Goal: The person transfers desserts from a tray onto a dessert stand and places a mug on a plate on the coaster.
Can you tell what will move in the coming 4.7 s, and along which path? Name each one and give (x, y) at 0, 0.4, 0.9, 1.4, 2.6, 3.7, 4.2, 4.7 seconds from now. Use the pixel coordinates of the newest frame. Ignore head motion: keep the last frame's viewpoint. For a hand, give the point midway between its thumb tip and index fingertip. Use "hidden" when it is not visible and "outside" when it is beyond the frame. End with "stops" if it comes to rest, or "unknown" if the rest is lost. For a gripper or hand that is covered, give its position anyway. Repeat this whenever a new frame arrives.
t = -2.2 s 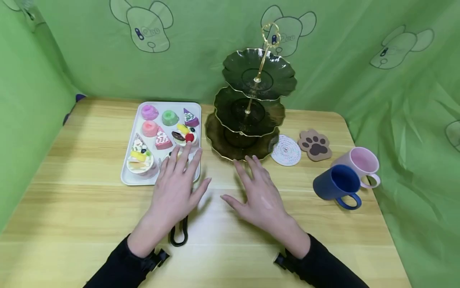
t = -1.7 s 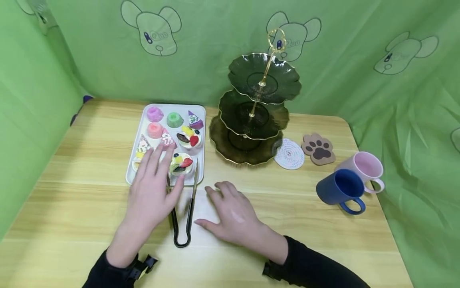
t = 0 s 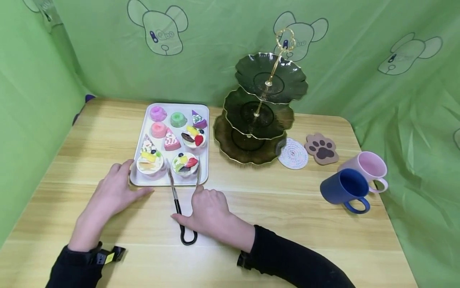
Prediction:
metal tongs with black handles: (187, 202) (192, 197) (203, 193) (206, 191) (211, 189) (252, 182) (283, 175) (288, 162)
cupcake with strawberry and green fruit: (185, 165) (185, 165) (185, 165) (185, 165) (188, 166) (224, 155) (260, 148) (269, 140)
right hand: (190, 208) (199, 205) (213, 201) (215, 200) (218, 192) (256, 184) (287, 178) (291, 163)

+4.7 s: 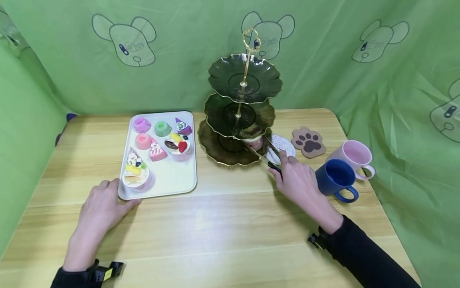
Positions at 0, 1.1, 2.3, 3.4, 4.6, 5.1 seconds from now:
metal tongs with black handles: (273, 159) (272, 154) (245, 178) (206, 161) (207, 162) (214, 163)
right hand: (277, 160) (276, 153) (249, 181) (211, 160) (211, 163) (218, 164)

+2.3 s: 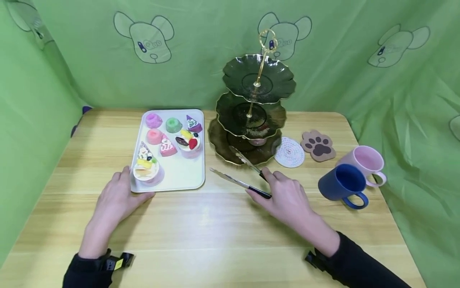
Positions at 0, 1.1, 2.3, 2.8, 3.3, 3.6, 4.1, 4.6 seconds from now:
metal tongs with black handles: (253, 178) (215, 159) (216, 161) (223, 161) (241, 162) (247, 162) (252, 157) (253, 151)
cupcake with strawberry and chocolate: (188, 142) (188, 142) (189, 144) (193, 141) (212, 141) (219, 140) (226, 136) (229, 134)
right hand: (257, 181) (220, 158) (220, 162) (228, 163) (245, 164) (250, 162) (254, 158) (257, 157)

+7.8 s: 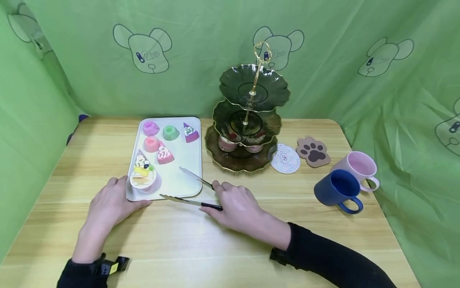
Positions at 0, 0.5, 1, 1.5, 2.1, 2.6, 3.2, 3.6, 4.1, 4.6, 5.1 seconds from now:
metal tongs with black handles: (206, 194) (187, 191) (177, 188) (176, 188) (184, 189) (208, 181) (237, 176) (252, 173) (264, 171) (266, 168) (267, 165)
cupcake with yellow fruit: (143, 178) (143, 178) (143, 178) (143, 177) (151, 177) (176, 166) (208, 157) (224, 154) (239, 154) (242, 152) (243, 150)
right hand: (210, 196) (192, 192) (181, 190) (179, 189) (187, 189) (213, 182) (240, 176) (255, 174) (267, 176) (269, 173) (269, 170)

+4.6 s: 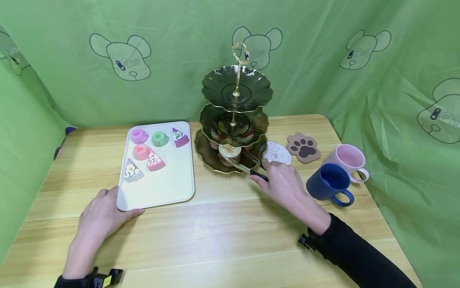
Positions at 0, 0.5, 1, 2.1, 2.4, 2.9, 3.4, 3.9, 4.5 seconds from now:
metal tongs with black handles: (256, 167) (256, 164) (256, 165) (258, 181) (236, 177) (206, 162) (195, 154) (193, 152) (194, 150)
right hand: (259, 172) (259, 170) (258, 169) (261, 185) (240, 181) (212, 164) (199, 154) stops

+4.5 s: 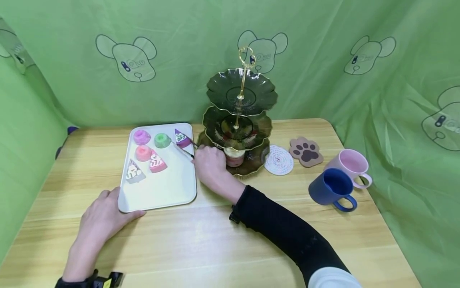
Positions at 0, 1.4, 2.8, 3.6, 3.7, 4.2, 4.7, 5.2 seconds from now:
metal tongs with black handles: (196, 152) (227, 158) (275, 137) (268, 133) (267, 133) (267, 133) (277, 140) (265, 165)
purple cake slice: (182, 139) (195, 135) (254, 122) (248, 119) stops
right hand: (200, 157) (229, 159) (280, 143) (272, 136) (271, 136) (271, 134) (281, 143) (267, 166)

